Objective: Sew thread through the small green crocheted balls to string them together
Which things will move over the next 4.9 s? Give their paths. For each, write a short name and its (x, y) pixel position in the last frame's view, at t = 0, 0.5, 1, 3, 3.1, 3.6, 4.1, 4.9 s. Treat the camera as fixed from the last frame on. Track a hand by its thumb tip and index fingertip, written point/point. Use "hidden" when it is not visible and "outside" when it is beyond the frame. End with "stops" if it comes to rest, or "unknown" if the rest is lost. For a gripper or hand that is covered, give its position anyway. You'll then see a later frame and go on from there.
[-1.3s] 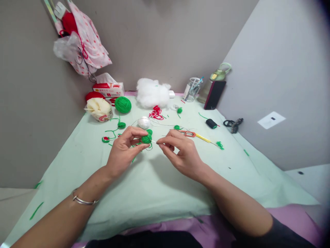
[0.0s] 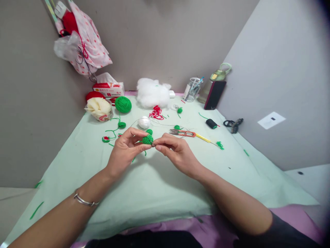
small green crocheted ball: (148, 140) (150, 141) (152, 144) (140, 136) (142, 136) (147, 140) stops
sewing needle with black thread: (153, 144) (155, 145) (156, 142) (249, 101) (213, 114) (157, 139) (178, 119) (158, 139)
left hand: (152, 145)/(145, 137) (153, 145)/(152, 138) (157, 149)/(153, 142) (143, 135)/(146, 131) (144, 137)/(147, 131) (149, 141)/(152, 135) stops
right hand: (156, 146)/(152, 147) (153, 146)/(157, 146) (156, 142)/(157, 145) (250, 96)/(241, 109) (223, 103)/(217, 115) (159, 138)/(158, 142) (182, 119)/(178, 118) (165, 139)/(160, 141)

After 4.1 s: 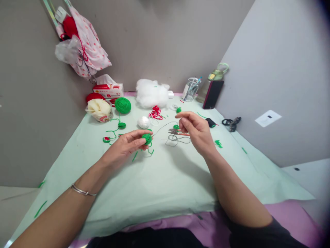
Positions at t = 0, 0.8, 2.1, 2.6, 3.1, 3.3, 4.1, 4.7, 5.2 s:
small green crocheted ball: (147, 138) (148, 138) (150, 142) (149, 141) (151, 142) (149, 143) (136, 133) (140, 136) (131, 129)
sewing needle with black thread: (176, 118) (157, 138) (155, 141) (155, 141) (155, 140) (153, 142) (245, 110) (176, 121) (255, 105)
left hand: (148, 140)/(151, 134) (149, 138)/(151, 133) (152, 145)/(151, 139) (151, 145)/(149, 138) (153, 146)/(150, 140) (155, 147)/(149, 142) (141, 135)/(134, 129) (143, 138)/(140, 132) (137, 132)/(130, 126)
right hand: (180, 118)/(176, 118) (164, 138)/(159, 140) (159, 141)/(157, 144) (159, 141)/(155, 143) (156, 141)/(156, 143) (155, 144)/(153, 146) (200, 108)/(195, 107) (179, 121)/(178, 124) (253, 107)/(252, 106)

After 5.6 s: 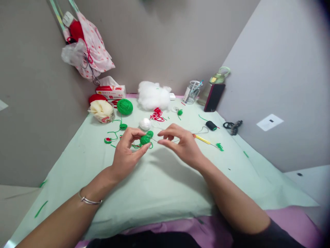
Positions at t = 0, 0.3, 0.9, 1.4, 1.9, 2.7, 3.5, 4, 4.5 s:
small green crocheted ball: (145, 140) (147, 141) (154, 150) (156, 146) (149, 139) (145, 135) stops
sewing needle with black thread: (163, 137) (160, 138) (162, 132) (164, 130) (154, 147) (161, 138) (153, 141) stops
left hand: (148, 143)/(145, 136) (150, 144)/(147, 138) (156, 150)/(159, 142) (156, 149)/(160, 138) (152, 144)/(149, 135) (148, 139)/(146, 131) (148, 138)/(142, 132) (149, 139)/(141, 133) (150, 139)/(142, 135)
right hand: (158, 140)/(157, 138) (162, 140)/(162, 144) (165, 133)/(165, 137) (167, 131)/(168, 135) (157, 147)/(154, 152) (162, 136)/(159, 133) (158, 144)/(156, 147) (158, 145)/(156, 148) (154, 144)/(153, 146)

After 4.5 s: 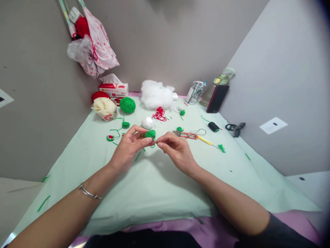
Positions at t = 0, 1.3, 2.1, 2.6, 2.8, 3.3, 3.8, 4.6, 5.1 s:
small green crocheted ball: (149, 135) (144, 134) (146, 135) (141, 131) (147, 133) (150, 136) stops
sewing needle with black thread: (156, 141) (209, 118) (177, 127) (251, 107) (193, 120) (159, 142) (156, 148) (159, 140) (158, 142)
left hand: (154, 138)/(146, 134) (151, 140)/(143, 132) (151, 141)/(145, 133) (147, 135)/(142, 129) (151, 138)/(148, 130) (153, 141)/(150, 134) (152, 142)/(152, 133) (152, 137)/(154, 133) (154, 140)/(154, 134)
right hand: (157, 142)/(157, 145) (218, 107)/(216, 116) (180, 129)/(179, 133) (258, 102)/(246, 113) (194, 119)/(194, 123) (159, 143)/(160, 147) (166, 154)/(159, 156) (165, 143)/(161, 145) (164, 144)/(161, 148)

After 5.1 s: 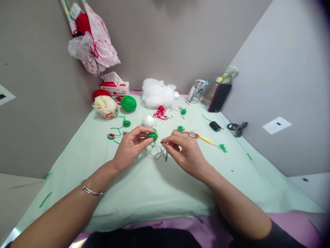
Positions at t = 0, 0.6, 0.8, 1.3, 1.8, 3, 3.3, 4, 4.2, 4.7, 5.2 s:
sewing needle with black thread: (159, 141) (158, 142) (158, 142) (159, 140) (202, 118) (244, 103) (276, 108) (174, 131) (166, 136) (163, 138) (162, 142)
left hand: (155, 138)/(155, 133) (156, 139)/(152, 135) (156, 140)/(152, 136) (158, 145)/(156, 134) (155, 140)/(154, 133) (153, 139)/(154, 134) (152, 139)/(152, 134) (154, 139)/(156, 134) (154, 140)/(156, 134) (155, 141)/(156, 135) (157, 144)/(157, 137)
right hand: (165, 143)/(161, 147) (158, 143)/(157, 145) (158, 143)/(159, 146) (159, 143)/(161, 143) (208, 111)/(208, 114) (245, 104)/(247, 108) (277, 107)/(278, 110) (178, 134)/(172, 131) (174, 137)/(167, 138) (172, 139)/(166, 143) (167, 141)/(163, 145)

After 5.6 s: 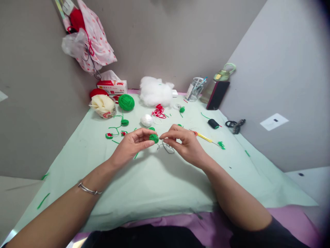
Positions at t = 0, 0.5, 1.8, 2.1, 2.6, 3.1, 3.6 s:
small green crocheted ball: (154, 138) (155, 141) (141, 129) (150, 143) (145, 135) (140, 133) (143, 137)
sewing needle with black thread: (159, 138) (160, 141) (142, 134) (152, 143) (196, 121) (194, 115) (184, 120)
left hand: (155, 142)/(156, 134) (157, 144)/(158, 137) (144, 130)/(143, 122) (158, 148)/(156, 141) (148, 129)/(148, 134) (142, 124)/(140, 137) (147, 127)/(141, 142)
right hand: (165, 139)/(159, 139) (163, 141)/(160, 142) (172, 131)/(171, 134) (158, 144)/(153, 146) (205, 108)/(203, 117) (199, 110)/(195, 116) (190, 116)/(194, 122)

